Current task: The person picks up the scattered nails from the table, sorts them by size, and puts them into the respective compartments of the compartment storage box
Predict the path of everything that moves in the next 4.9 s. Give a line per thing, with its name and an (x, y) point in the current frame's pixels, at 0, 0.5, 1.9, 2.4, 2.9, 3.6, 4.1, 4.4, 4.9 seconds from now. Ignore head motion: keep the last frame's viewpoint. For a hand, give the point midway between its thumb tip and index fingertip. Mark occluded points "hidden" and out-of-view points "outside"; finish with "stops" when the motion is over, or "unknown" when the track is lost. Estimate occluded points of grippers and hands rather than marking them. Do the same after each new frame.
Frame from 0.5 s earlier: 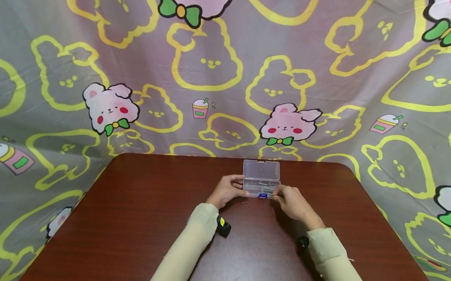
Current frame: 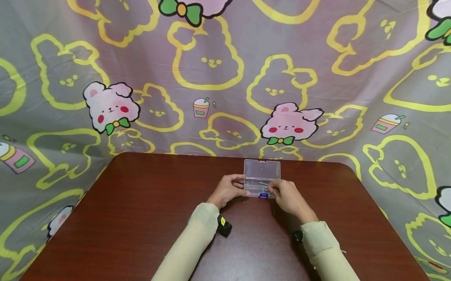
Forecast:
small silver nail: (274, 210) (274, 210) (274, 210) (274, 210) (274, 210) (273, 211) (274, 206) (269, 200) (265, 193)
right hand: (271, 192) (263, 188) (261, 190) (269, 200) (274, 212) (275, 216) (275, 207) (271, 202) (266, 195)

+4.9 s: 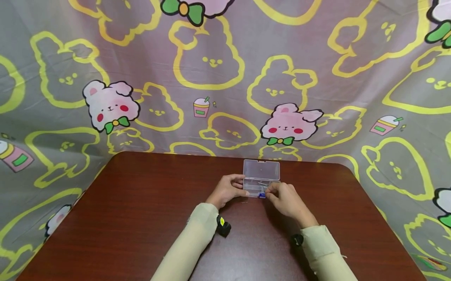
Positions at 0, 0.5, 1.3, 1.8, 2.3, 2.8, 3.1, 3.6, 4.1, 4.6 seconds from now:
small silver nail: (265, 193) (262, 187) (258, 186) hidden hidden hidden hidden hidden hidden hidden
small silver nail: (245, 202) (245, 202) (245, 202) (245, 202) (245, 202) (245, 202) (248, 202) (252, 202) (258, 195) (259, 188)
right hand: (266, 195) (262, 191) (258, 189) (255, 194) (250, 203) (248, 209) (252, 213) (255, 211) (259, 198) (260, 192)

